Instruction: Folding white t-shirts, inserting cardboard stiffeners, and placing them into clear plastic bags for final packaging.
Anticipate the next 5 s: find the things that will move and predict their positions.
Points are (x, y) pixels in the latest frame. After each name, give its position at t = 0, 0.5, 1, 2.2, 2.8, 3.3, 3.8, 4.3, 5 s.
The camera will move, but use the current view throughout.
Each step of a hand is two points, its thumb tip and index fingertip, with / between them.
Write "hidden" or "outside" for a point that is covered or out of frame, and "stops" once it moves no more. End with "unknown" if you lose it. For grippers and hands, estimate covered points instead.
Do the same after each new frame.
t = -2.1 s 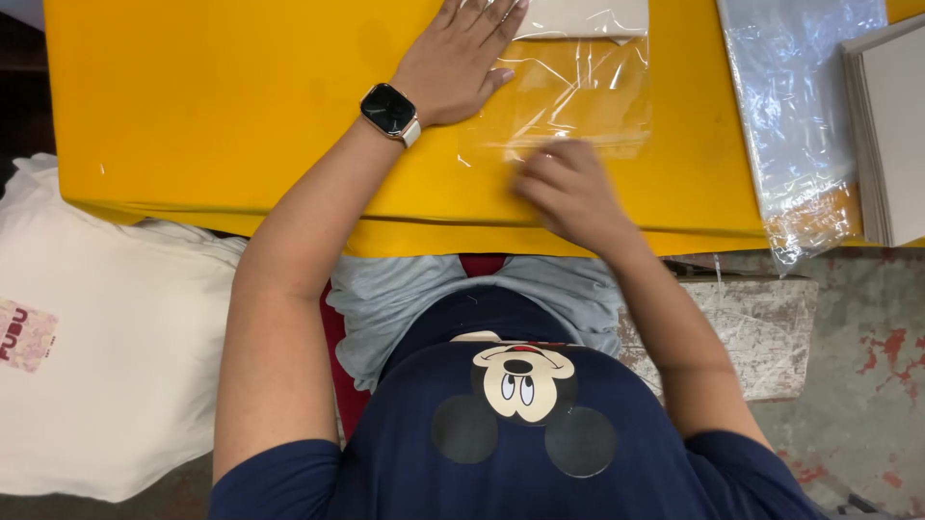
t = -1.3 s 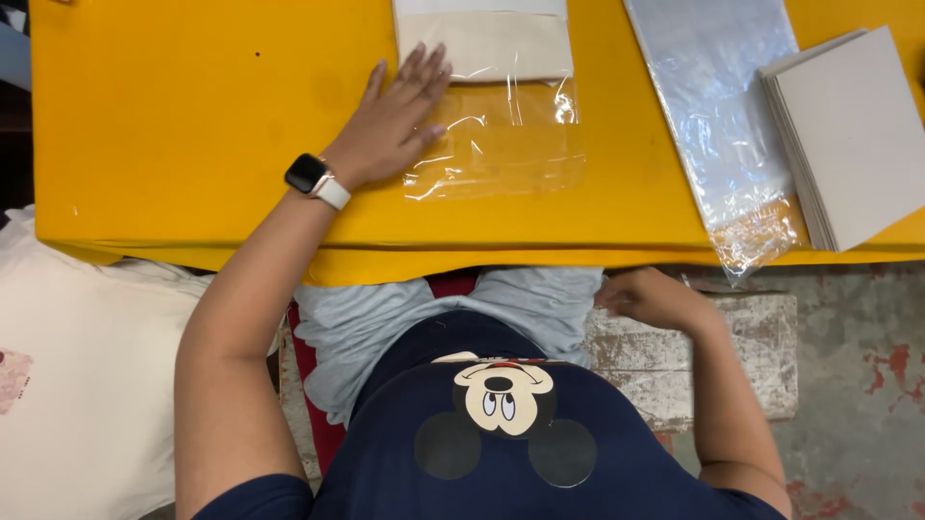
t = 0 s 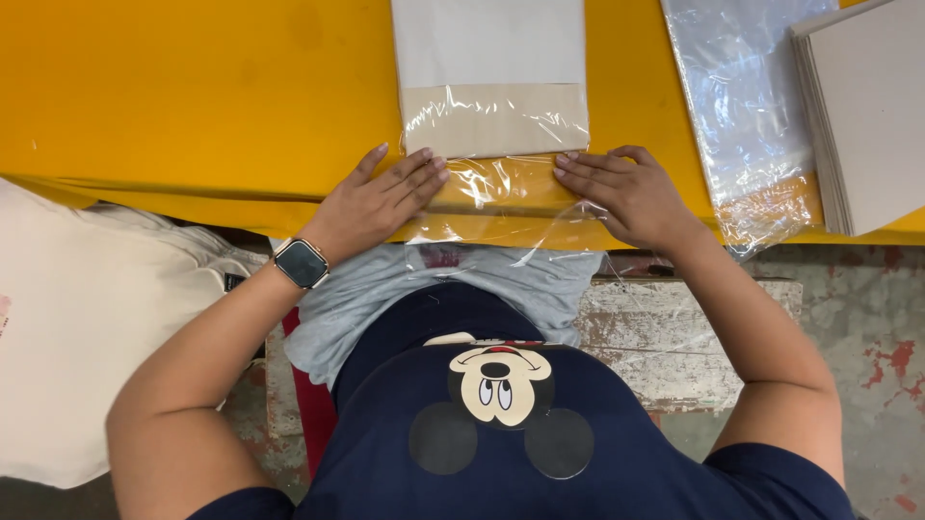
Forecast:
folded cream t-shirt in clear plastic bag: (491, 61) (490, 72) (487, 62) (479, 40) (480, 37) (478, 26) (492, 33) (486, 15) (478, 24)
left hand: (426, 210)/(445, 175) (405, 117)/(405, 131) (400, 97)/(394, 113) (494, 76)/(475, 2) (494, 75)/outside (495, 76)/outside (504, 88)/outside (485, 91)/outside outside
right hand: (579, 204)/(558, 178) (599, 95)/(580, 110) (591, 80)/(582, 108) (614, 108)/(614, 124) (614, 128)/(617, 132) (531, 134)/(553, 149) (500, 11)/outside (491, 25)/outside outside

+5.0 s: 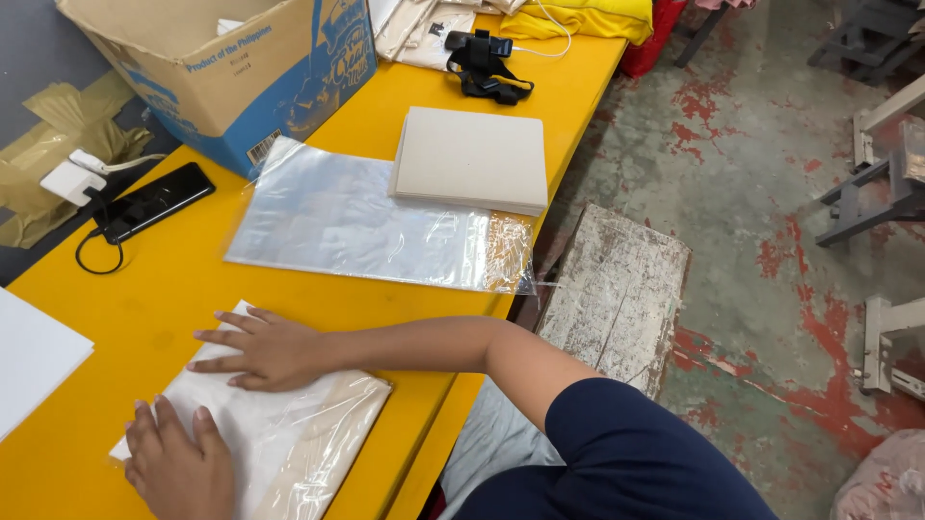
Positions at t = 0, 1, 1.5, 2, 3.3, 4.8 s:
folded cream t-shirt in clear plastic bag: (253, 422) (253, 421) (244, 425) (243, 429) (248, 423) (300, 395)
left hand: (200, 414)/(157, 401) (193, 424)/(133, 408) (194, 423)/(151, 409) (284, 483)/(280, 484) (314, 462)/(269, 436) unknown
right hand: (228, 385)/(190, 367) (219, 394)/(180, 364) (215, 378)/(179, 355) (372, 427)/(343, 382) (329, 392)/(342, 364) (380, 383)/(382, 378)

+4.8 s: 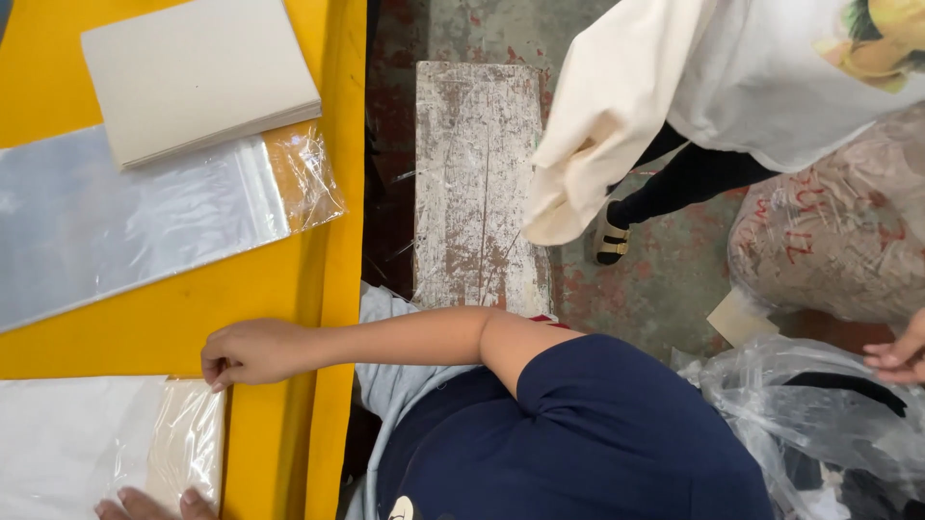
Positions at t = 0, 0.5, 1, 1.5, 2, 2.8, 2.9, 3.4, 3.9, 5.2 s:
folded cream t-shirt in clear plastic bag: (108, 455) (112, 460) (114, 455) (96, 454) outside outside outside (94, 484) (97, 482) outside
right hand: (212, 389)/(217, 380) (216, 382)/(218, 382) (214, 378)/(217, 379) (193, 362)/(192, 361) (96, 409)/(107, 405) (127, 416)/(87, 412) (147, 434)/(93, 413) (75, 491)/(20, 491) (73, 492)/(25, 491) outside

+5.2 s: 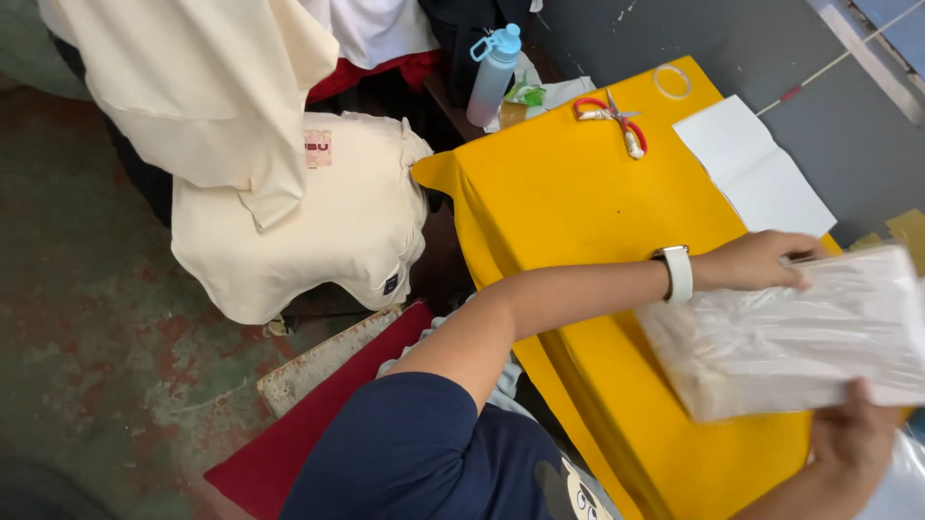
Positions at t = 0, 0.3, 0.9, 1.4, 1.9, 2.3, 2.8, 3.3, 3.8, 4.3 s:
folded cream t-shirt in clear plastic bag: (788, 335) (823, 331) (695, 314) (695, 320) (695, 335) (677, 296) (649, 333) (692, 324) outside hidden
left hand: (801, 283)/(823, 268) (752, 258)/(772, 265) (667, 331)/(691, 297) (661, 252)/(671, 240) (619, 341)/(640, 315) (617, 306)/(628, 263) (631, 334)/(644, 287) (596, 253)/(605, 228) (549, 228)/(559, 212) (626, 268)/(636, 245)

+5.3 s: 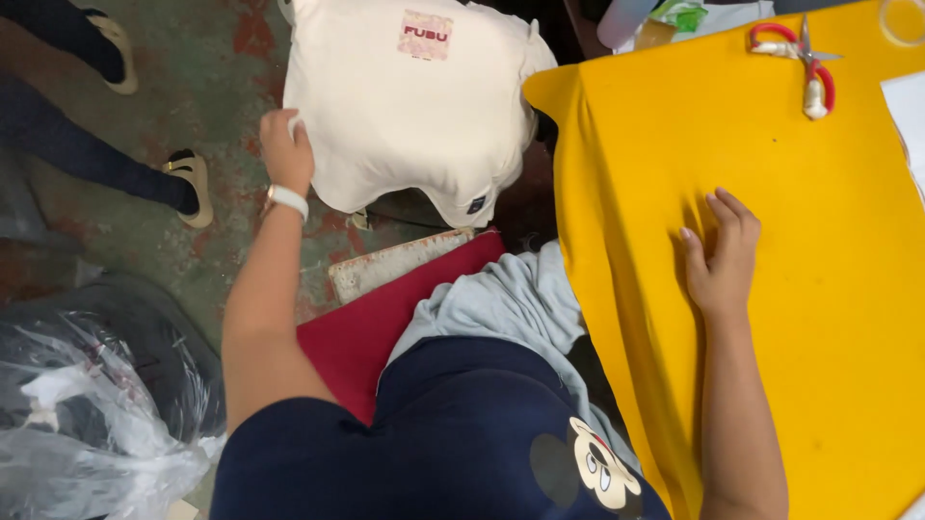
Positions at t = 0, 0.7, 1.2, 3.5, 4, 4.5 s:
cream t-shirt with FUBU print: (405, 101) (407, 105) (388, 90) (869, 94) (859, 388) (807, 364)
left hand: (303, 123)/(300, 113) (273, 104)/(273, 114) (345, 172)/(344, 164) unknown
right hand: (687, 230)/(710, 199) (660, 235)/(651, 225) (364, 225)/(371, 157) outside outside outside

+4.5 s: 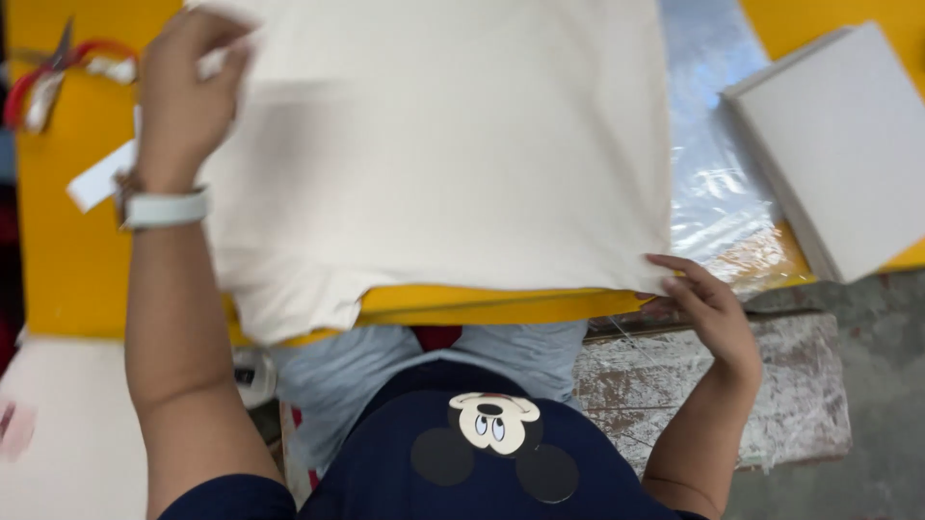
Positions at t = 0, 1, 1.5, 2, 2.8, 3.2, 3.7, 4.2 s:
cream t-shirt with FUBU print: (441, 144) (461, 189) (488, 181) (478, 167) (478, 171) stops
red-handled scissors: (61, 65) hidden hidden (142, 138) (177, 150) (180, 157) (161, 172) (155, 173)
left hand: (242, 47)/(248, 34) (212, 367)/(213, 375) unknown
right hand: (665, 282)/(649, 260) (685, 250)/(692, 218) (252, 171)/(223, 137) (218, 140)/(200, 132) (207, 131)/(192, 130) (206, 131)/(191, 127) (212, 145)/(203, 145) (219, 138)/(209, 137)

